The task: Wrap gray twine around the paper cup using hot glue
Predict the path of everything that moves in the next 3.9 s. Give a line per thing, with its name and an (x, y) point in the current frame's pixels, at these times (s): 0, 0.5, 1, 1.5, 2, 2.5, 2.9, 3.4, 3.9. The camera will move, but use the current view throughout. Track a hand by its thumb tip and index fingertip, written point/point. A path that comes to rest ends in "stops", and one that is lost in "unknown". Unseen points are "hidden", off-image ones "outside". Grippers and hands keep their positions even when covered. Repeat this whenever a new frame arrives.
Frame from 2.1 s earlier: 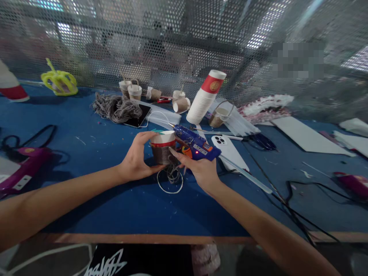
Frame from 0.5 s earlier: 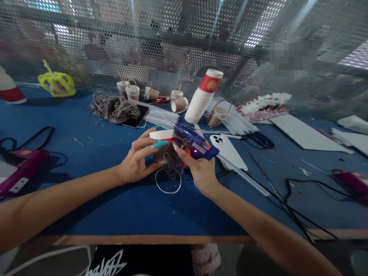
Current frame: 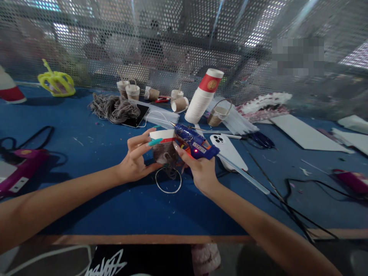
twine-wrapped red and white paper cup: (163, 146) (165, 147) (166, 146) (166, 148) (168, 150) (167, 149) (167, 148) (167, 146) (158, 140)
blue hot glue gun: (195, 143) (200, 140) (199, 142) (197, 143) (198, 142) (198, 141) (199, 141) (203, 142) (208, 140)
left hand: (164, 163)/(151, 144) (163, 164)/(153, 146) (162, 163)/(150, 141) (165, 168)/(146, 142) (167, 172)/(148, 147) (165, 169)/(151, 149) (161, 165)/(152, 150) (161, 161)/(150, 140) (153, 152)/(154, 126)
right hand: (174, 148)/(188, 140) (190, 136)/(186, 142) (189, 140)/(182, 146) (188, 141)/(177, 143) (194, 138)/(186, 146) (192, 138)/(183, 142) (193, 138)/(183, 139) (191, 140)/(186, 147) (189, 143)/(195, 152)

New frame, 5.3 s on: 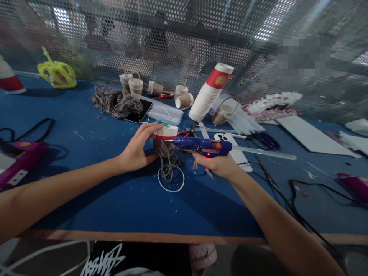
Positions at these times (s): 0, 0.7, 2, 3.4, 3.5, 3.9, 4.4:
blue hot glue gun: (202, 146) (207, 144) (213, 141) (218, 140) (218, 140) (218, 140) (201, 138)
left hand: (158, 151)/(165, 127) (157, 152)/(158, 126) (160, 153)/(153, 125) (162, 156)/(149, 126) (162, 155)/(149, 126) (162, 156)/(150, 126) (160, 157)/(152, 123)
right hand: (189, 155)/(202, 161) (194, 153)/(207, 163) (201, 151)/(212, 160) (202, 151)/(214, 160) (201, 150)/(214, 160) (201, 150)/(214, 160) (193, 148)/(201, 138)

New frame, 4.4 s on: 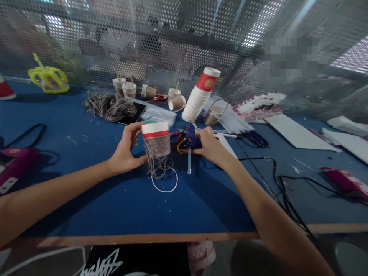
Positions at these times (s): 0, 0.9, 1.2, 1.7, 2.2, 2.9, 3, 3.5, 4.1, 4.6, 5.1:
twine-wrapped red and white paper cup: (156, 140) (150, 142) (152, 144) (158, 144) (160, 147) stops
loose length of gray twine: (159, 165) (159, 163) (162, 163) (176, 157) (193, 161) (194, 161) (194, 161) (192, 162) (186, 159) stops
left hand: (153, 158)/(144, 125) (154, 154)/(150, 125) (156, 156)/(153, 127) (155, 159)/(154, 126) (155, 162)/(149, 126) (151, 159)/(145, 137) (151, 159)/(146, 137) (151, 159)/(147, 138) (151, 159)/(146, 139) (151, 160)/(148, 141) (151, 161)/(143, 141)
right hand: (186, 148)/(193, 138) (176, 152)/(171, 154) (168, 155)/(167, 152) (189, 146)/(185, 152) (187, 134)/(196, 148) (186, 135)/(194, 147) (185, 135)/(193, 147) (183, 133)/(192, 147) (187, 138)/(192, 132) (172, 162)/(167, 131) (178, 162)/(169, 138)

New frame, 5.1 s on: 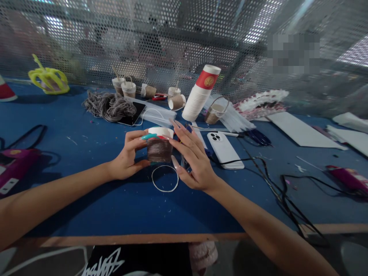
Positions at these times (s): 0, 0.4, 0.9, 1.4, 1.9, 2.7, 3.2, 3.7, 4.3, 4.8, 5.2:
twine-wrapped red and white paper cup: (160, 145) (160, 145) (160, 146) (160, 146) (158, 143) (156, 142) (155, 139) (156, 142) (158, 146) stops
left hand: (150, 161)/(142, 141) (148, 160)/(142, 141) (150, 161)/(141, 136) (149, 164)/(133, 138) (147, 163)/(132, 137) (146, 161)/(128, 135) (146, 159)/(125, 133) unknown
right hand: (178, 162)/(168, 138) (182, 159)/(174, 141) (179, 160)/(171, 141) (178, 160)/(175, 145) (184, 161)/(180, 140) (174, 168)/(173, 141) (174, 164)/(170, 142) (184, 160)/(193, 139) (179, 170)/(181, 154) (183, 167)/(185, 150) unknown

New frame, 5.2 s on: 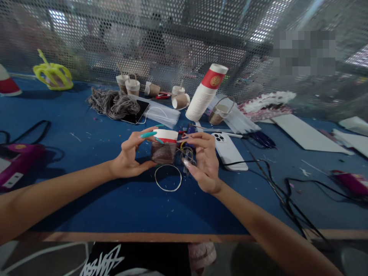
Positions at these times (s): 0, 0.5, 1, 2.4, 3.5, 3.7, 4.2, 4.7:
left hand: (155, 162)/(143, 139) (156, 165)/(139, 139) (156, 164)/(141, 136) (157, 151)/(147, 121) (163, 155)/(164, 137) (159, 152)/(160, 135) (154, 144)/(164, 140) (165, 164)/(155, 124)

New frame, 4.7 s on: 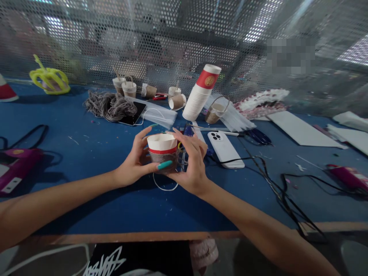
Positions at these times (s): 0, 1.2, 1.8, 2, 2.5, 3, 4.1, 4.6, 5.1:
twine-wrapped red and white paper cup: (163, 153) (161, 145) (158, 143) (158, 146) (157, 150) (156, 151) (153, 151) (152, 154) (152, 144)
loose length of gray twine: (182, 159) (182, 159) (176, 159) (178, 157) (175, 160) (176, 161) (172, 159) (172, 160) (177, 156)
left hand: (162, 163)/(151, 125) (159, 161)/(161, 139) (156, 156)/(152, 124) (155, 155)/(156, 129) (153, 141)/(155, 133) (153, 142)/(156, 134) (154, 144)/(153, 135) (159, 148)/(153, 135) (162, 155)/(155, 137)
right hand: (157, 167)/(177, 133) (169, 162)/(188, 135) (173, 148)/(177, 161) (179, 148)/(182, 162) (179, 156)/(177, 171) (177, 150)/(177, 165) (174, 155)/(174, 162) (174, 153)/(174, 159) (176, 147)/(179, 139)

